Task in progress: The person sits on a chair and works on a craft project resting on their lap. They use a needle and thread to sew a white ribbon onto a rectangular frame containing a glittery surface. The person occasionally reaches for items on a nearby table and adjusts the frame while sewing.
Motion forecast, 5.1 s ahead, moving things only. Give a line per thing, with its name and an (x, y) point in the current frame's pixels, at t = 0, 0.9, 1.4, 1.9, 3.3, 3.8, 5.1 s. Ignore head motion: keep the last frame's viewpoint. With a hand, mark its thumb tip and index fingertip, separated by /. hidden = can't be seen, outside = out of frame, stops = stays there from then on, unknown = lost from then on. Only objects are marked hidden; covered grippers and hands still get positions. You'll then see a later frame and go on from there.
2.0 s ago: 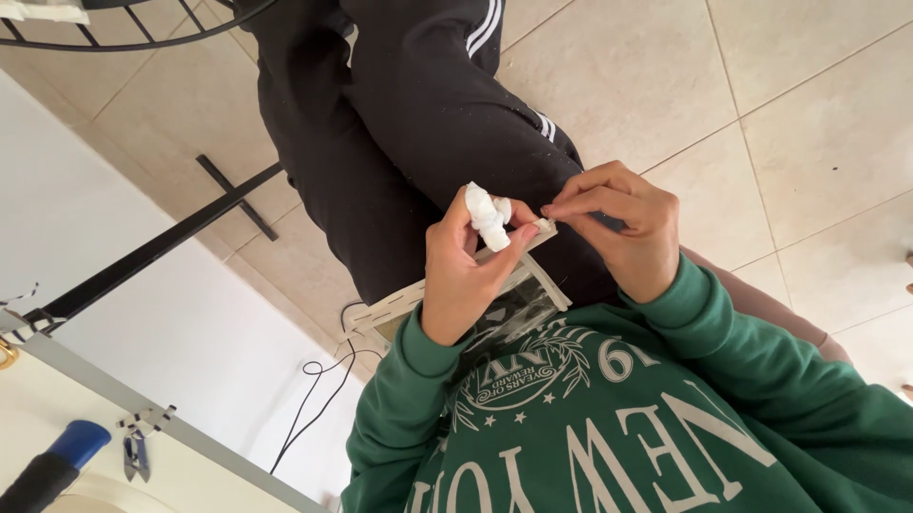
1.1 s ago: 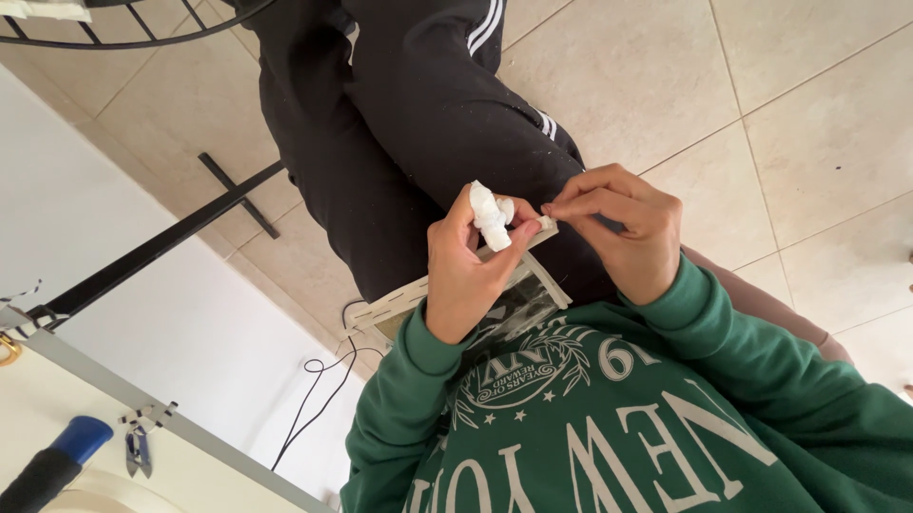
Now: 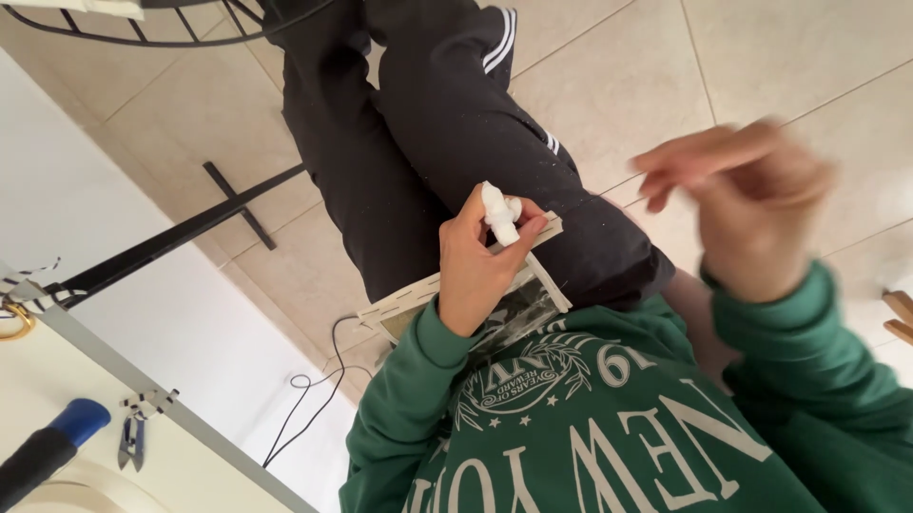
gold glitter and clear pouch: (502, 308) (469, 335) (515, 334) (515, 334) (442, 363) (424, 390) outside
small dark blue thread snips: (133, 436) (133, 436) (159, 424) hidden (458, 215) (425, 287) outside
needle with dark thread: hidden hidden hidden hidden (251, 432) outside hidden
left hand: (543, 224)/(525, 215) (450, 245)/(419, 208) (473, 210)/(463, 164) (454, 191)/(436, 160) (252, 460)/(195, 470) outside (393, 302)/(335, 276)
right hand: (669, 167)/(684, 179) (368, 186)/(350, 175) (165, 448)/(136, 462) (161, 494)/(172, 496) (486, 213)/(462, 181) (445, 289)/(426, 252) outside

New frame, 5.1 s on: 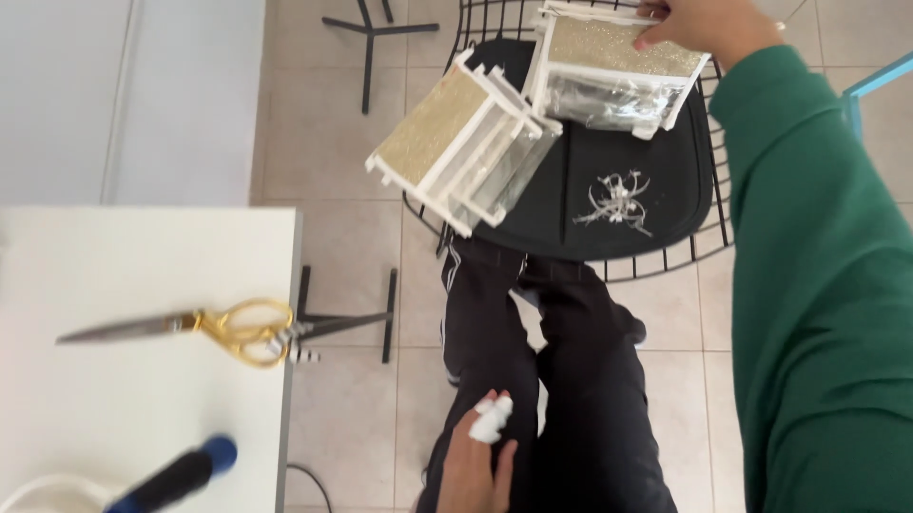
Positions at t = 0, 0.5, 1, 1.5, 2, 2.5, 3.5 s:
gold glitter and clear pouch: (616, 68) (605, 48) (608, 68) (608, 68) (608, 68) (608, 68) hidden
gold glitter and clear pouch: (445, 140) (445, 140) (445, 140) (445, 140) (415, 123) (575, 291) (567, 398)
small dark blue thread snips: (653, 11) (652, 11) (679, 165) (599, 170) (599, 170) hidden hidden
left hand: (514, 450)/(503, 403) (524, 420)/(517, 379) (533, 410)/(526, 369) (525, 425)/(520, 385) (532, 439)/(525, 397) (508, 409)/(432, 353) outside
right hand: (637, 49)/(648, 17) (642, 35)/(654, 21) (685, 180)/(695, 159) (491, 169)/(439, 149) (494, 141)/(446, 113) (628, 318)/(614, 279) (647, 382)/(652, 347)

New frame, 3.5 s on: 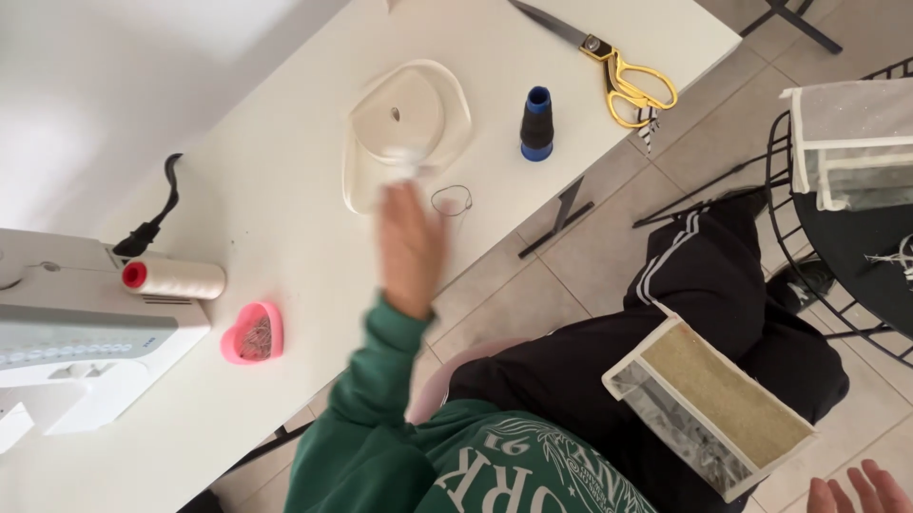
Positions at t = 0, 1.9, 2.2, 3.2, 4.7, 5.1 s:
roll of white ribbon: (397, 117) (401, 128) (490, 132) (542, 138) (531, 115) (489, 106)
left hand: (454, 211)/(428, 187) (562, 501)/(569, 493) (569, 443)/(583, 440) (758, 433)/(753, 409) (699, 316)/(721, 269) (710, 315)/(722, 280)
right hand: (820, 486)/(880, 474) outside/(577, 435) outside (770, 458)/(777, 447) (835, 493)/(884, 512) outside

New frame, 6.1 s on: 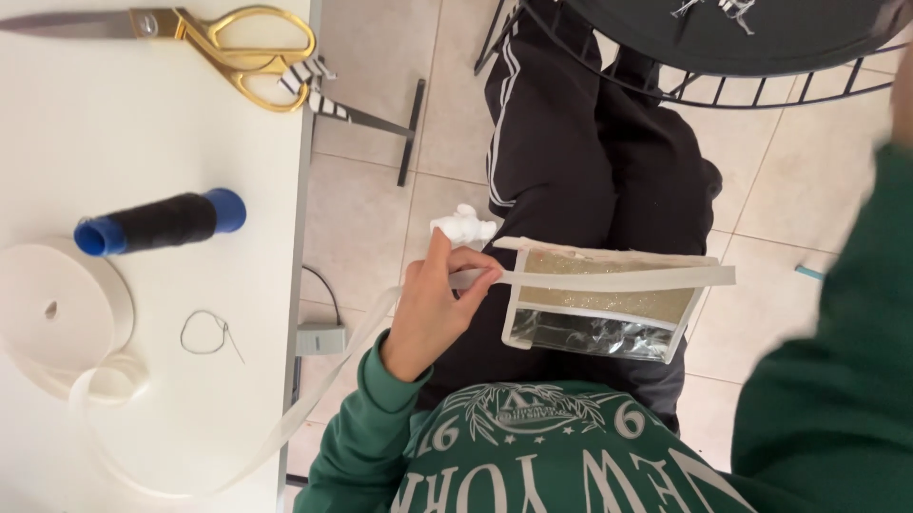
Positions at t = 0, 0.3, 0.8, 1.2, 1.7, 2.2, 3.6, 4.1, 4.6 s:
small dark blue thread snips: hidden hidden (512, 318) (509, 322) (511, 327) (513, 332) (740, 301) (756, 271) (748, 267)
roll of white ribbon: (54, 309) (65, 305) (91, 288) (87, 293) (92, 294) (97, 284) (152, 297) (158, 294) (92, 302)
cut strip of white ribbon: hidden hidden hidden hidden hidden (633, 262) (630, 380) stops
left hand: (499, 269)/(472, 262) (505, 276)/(477, 241) (502, 296)/(488, 273) (500, 307)/(495, 252) (500, 309)/(497, 249) (498, 310)/(494, 255) (527, 276)/(514, 245) (490, 251)/(480, 223) (481, 235)/(452, 183)
right hand: (836, 85)/(799, 81) (550, 344)/(522, 343) (520, 325)/(498, 340) (516, 330)/(507, 352) (518, 333)/(506, 359) (520, 356)/(515, 372) (698, 274)/(706, 280) (718, 256)/(725, 257) (712, 255)/(721, 253)

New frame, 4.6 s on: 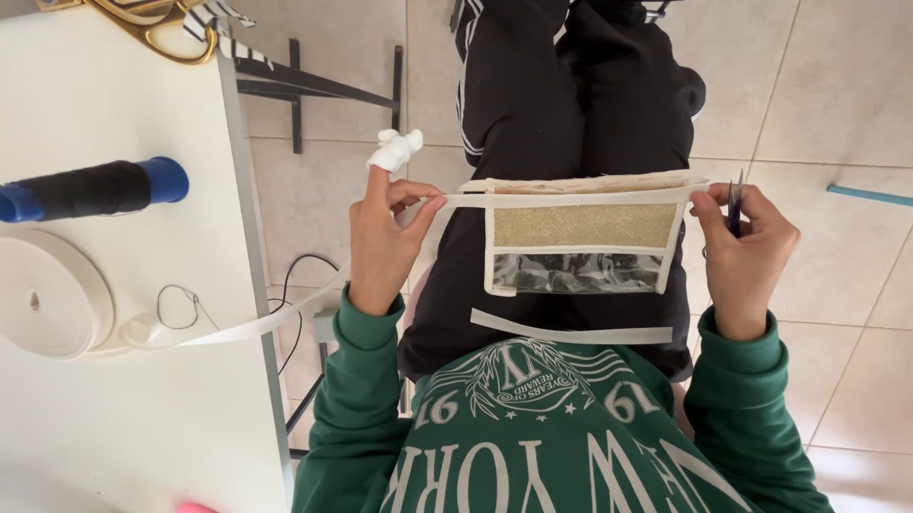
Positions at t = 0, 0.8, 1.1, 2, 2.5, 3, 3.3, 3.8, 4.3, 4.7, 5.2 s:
small dark blue thread snips: (735, 204) (475, 260) (476, 246) (476, 247) (512, 276) (548, 305) (569, 322) (578, 305) (560, 312) (604, 326) (604, 326)
needle with dark thread: (181, 306) (181, 306) (181, 306) (181, 306) (181, 306) (181, 306) (181, 306) (181, 306) (165, 302) (141, 323) (141, 326)
roll of white ribbon: (37, 299) (33, 292) (27, 291) (23, 285) (3, 265) outside outside stops
left hand: (444, 201)/(406, 149) (454, 216)/(419, 183) (452, 230)/(417, 212) (453, 234)/(413, 222) (316, 300)/(286, 276) outside (99, 286)/outside (160, 323)/(82, 322) (174, 317)/(125, 333) (128, 341)/(54, 364) (89, 344)/(13, 363)
right hand: (695, 196)/(705, 193) (483, 261)/(459, 291) (477, 250)/(466, 281) (475, 253)/(472, 287) (526, 363)/(501, 388) (563, 485)/(526, 466) (554, 357)/(532, 336) (561, 342)/(546, 305) (515, 334)/(489, 293) (313, 305)/(286, 288) (221, 335)/(205, 333)

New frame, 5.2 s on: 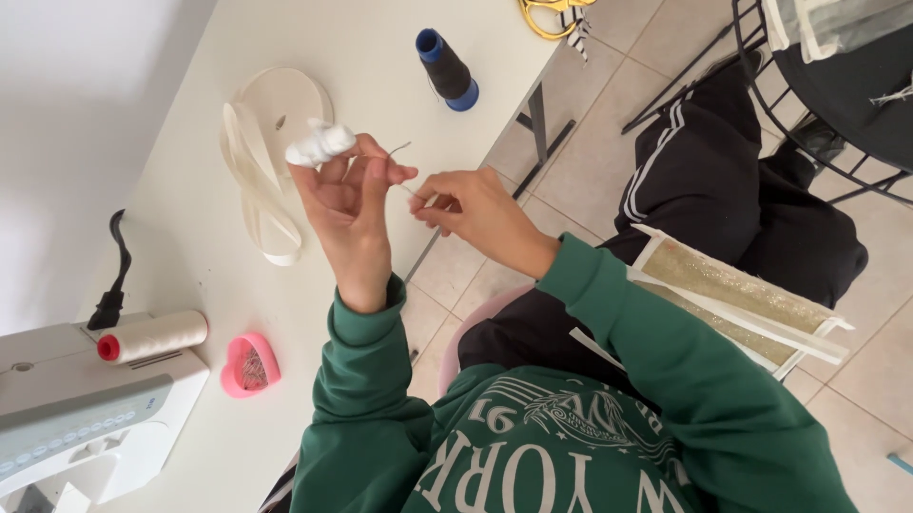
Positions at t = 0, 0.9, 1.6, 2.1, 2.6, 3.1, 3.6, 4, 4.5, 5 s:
needle with dark thread: (401, 168) (726, 380) (713, 418) (797, 440) (780, 438) (780, 440) (779, 438) (774, 441) (830, 447) hidden
cut strip of white ribbon: (739, 315) (739, 315) (739, 315) (774, 328) (785, 329) (785, 331) (789, 328) (793, 328) (780, 330) (734, 349)
left hand: (377, 156)/(336, 133) (675, 355)/(686, 307) (663, 293)/(658, 247) (669, 291)/(664, 252) (675, 285)/(672, 251) (675, 284)/(672, 251) (676, 280)/(671, 249) (675, 276)/(672, 249) (657, 293)/(667, 244) (661, 326)/(674, 297)
right hand: (421, 214)/(413, 204) (810, 400)/(834, 410) (746, 430)/(732, 414) (809, 459)/(806, 436) (792, 452)/(793, 439) (799, 455)/(792, 442) (801, 458)/(789, 444) (791, 451)/(784, 445) (835, 455)/(841, 446) (682, 347)/(715, 322)

